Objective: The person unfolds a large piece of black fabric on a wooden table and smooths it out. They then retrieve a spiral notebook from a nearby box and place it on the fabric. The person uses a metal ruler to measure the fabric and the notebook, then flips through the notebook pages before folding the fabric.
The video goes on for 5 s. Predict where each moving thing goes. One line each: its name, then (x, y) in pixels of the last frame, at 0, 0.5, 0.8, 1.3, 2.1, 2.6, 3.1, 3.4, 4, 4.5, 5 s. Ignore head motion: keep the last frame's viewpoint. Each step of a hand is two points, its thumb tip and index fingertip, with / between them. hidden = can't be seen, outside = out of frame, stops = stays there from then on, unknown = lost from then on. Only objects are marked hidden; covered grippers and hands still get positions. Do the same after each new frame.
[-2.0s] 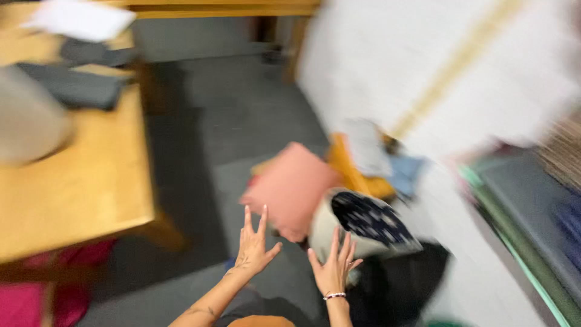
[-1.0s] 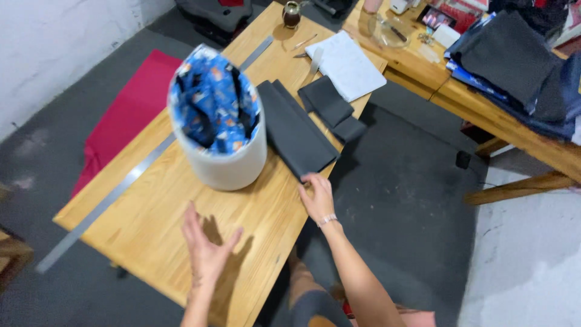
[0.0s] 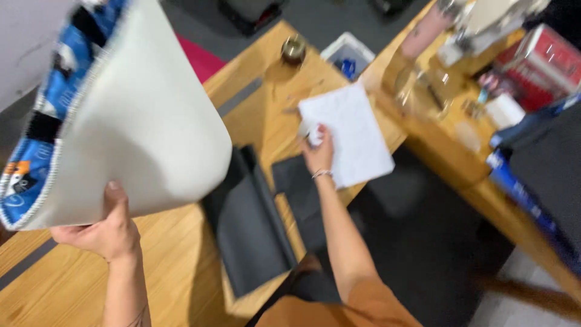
white bag with blue patterned lining: (123, 118) (247, 78) (253, 72) (263, 99) stops
large black fabric sheet: (250, 227) (250, 227) (250, 227) (245, 209) (195, 246) (174, 266) (160, 286) (166, 279) stops
small folded black fabric strip: (298, 195) (298, 195) (298, 195) (298, 195) (298, 195) (298, 195) (298, 195) (306, 187) (293, 196) (335, 159) (336, 140)
small translucent plastic strip: (309, 134) (371, 115) (364, 120) stops
left hand: (110, 180)/(74, 188) (229, 122)/(205, 117) (251, 133)/(220, 114) (266, 233)/(216, 221) (147, 316)/(115, 321) (230, 250)/(206, 243) outside outside (210, 298)/(165, 287) (218, 290)/(172, 280) (229, 284)/(184, 275)
right hand: (299, 141)/(318, 125) (359, 118)/(365, 110) (350, 128)/(359, 123) (292, 196)/(290, 185) (238, 201)/(240, 195) (215, 245)/(214, 234) (261, 191)/(259, 185) (285, 173)/(290, 163) (295, 197)/(313, 179) (344, 150)/(355, 138) (327, 151)/(335, 138)

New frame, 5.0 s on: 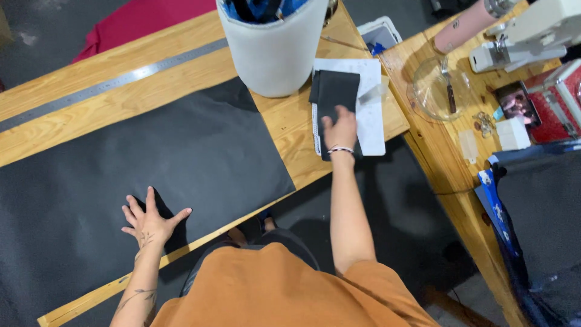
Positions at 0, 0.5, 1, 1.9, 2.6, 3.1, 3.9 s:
left hand: (191, 210)/(151, 189) (198, 207)/(159, 184) (164, 237)/(125, 231) outside outside outside outside
right hand: (325, 119)/(337, 109) (316, 147)/(319, 140) (257, 155)/(258, 140) outside outside outside outside

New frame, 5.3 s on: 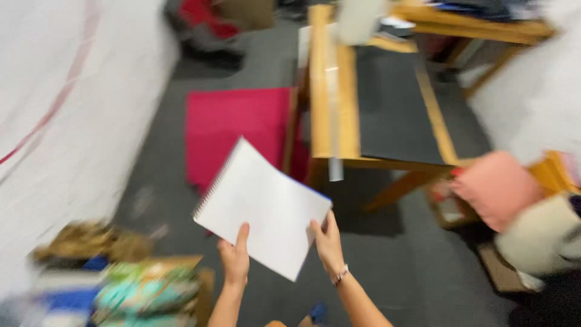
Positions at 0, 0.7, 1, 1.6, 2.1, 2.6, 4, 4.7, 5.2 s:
top-bound spiral notebook with blue back: (263, 209) (406, 162) (421, 142) (417, 121) (390, 96) (375, 96) (384, 84) (389, 87) (389, 87)
left hand: (245, 226)/(240, 217) (410, 148)/(398, 144) (420, 121)/(411, 124) (435, 125)/(432, 127) (419, 107)/(415, 105) (411, 99)/(401, 105) (424, 70)/(409, 69) (327, 93)/(321, 89) (330, 92)/(324, 92)
right hand: (313, 222)/(315, 208) (461, 174)/(459, 170) (475, 142)/(470, 141) (462, 108)/(457, 109) (429, 82)/(425, 77) (406, 73)/(404, 70) (405, 54)/(401, 54) (404, 58)/(401, 61) (399, 59)/(395, 62)

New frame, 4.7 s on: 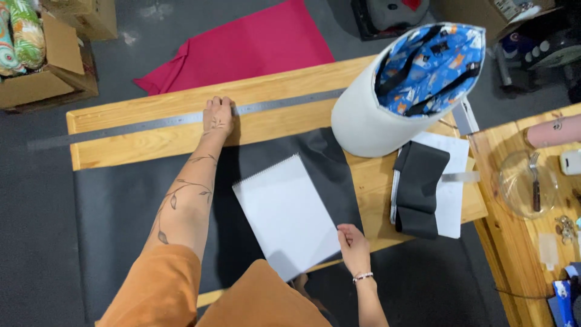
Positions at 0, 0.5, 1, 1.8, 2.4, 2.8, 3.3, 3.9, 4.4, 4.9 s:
white bag with blue patterned lining: (404, 91) (404, 91) (404, 91) (404, 91) (408, 105) (408, 102) (403, 99) (406, 94) stops
long metal ruler: (204, 115) (197, 125) (203, 64) (514, 180) (566, 115) (535, 106) (536, 102) (325, 58) (145, 120) (193, 127)
left hand: (234, 118)/(231, 105) (229, 119)/(230, 112) (195, 68)/(199, 76) outside (445, 113)/(446, 100) (442, 117)/(459, 112) (441, 115)/(458, 109) (309, 103)/(319, 53) (186, 110)/(165, 105) (195, 131)/(182, 128)
right hand: (341, 232)/(338, 229) (334, 223)/(331, 219) (323, 212)/(320, 208) (519, 133)/(543, 120) (568, 96)/outside (556, 79)/outside (558, 76)/outside (332, 72)/(337, 65) (301, 186)/(297, 174) (305, 207)/(304, 199)

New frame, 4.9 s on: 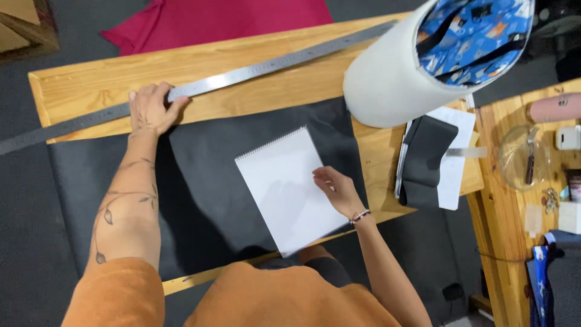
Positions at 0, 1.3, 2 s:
top-bound spiral notebook with blue back: (291, 191) (285, 180) (282, 173)
long metal ruler: (186, 91) hidden (216, 104)
left hand: (188, 96)/(173, 91) (316, 256)/(307, 207) (317, 251)/(318, 223)
right hand: (315, 181)/(314, 173) (341, 197)/(333, 192) (333, 216)/(340, 208)

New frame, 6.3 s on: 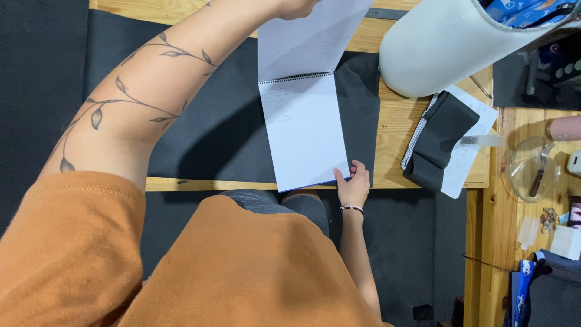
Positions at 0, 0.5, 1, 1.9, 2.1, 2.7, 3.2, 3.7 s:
top-bound spiral notebook with blue back: (304, 132) (304, 131) (304, 124) (366, 121) (364, 104) (298, 137) (294, 134) (294, 134)
right hand: (336, 171)/(352, 164) (338, 163)/(346, 154) (343, 164)/(351, 153) (330, 150)/(329, 137) (316, 155)/(312, 144) (310, 205)/(310, 211) (274, 117)/(270, 99) (269, 107)/(265, 84)

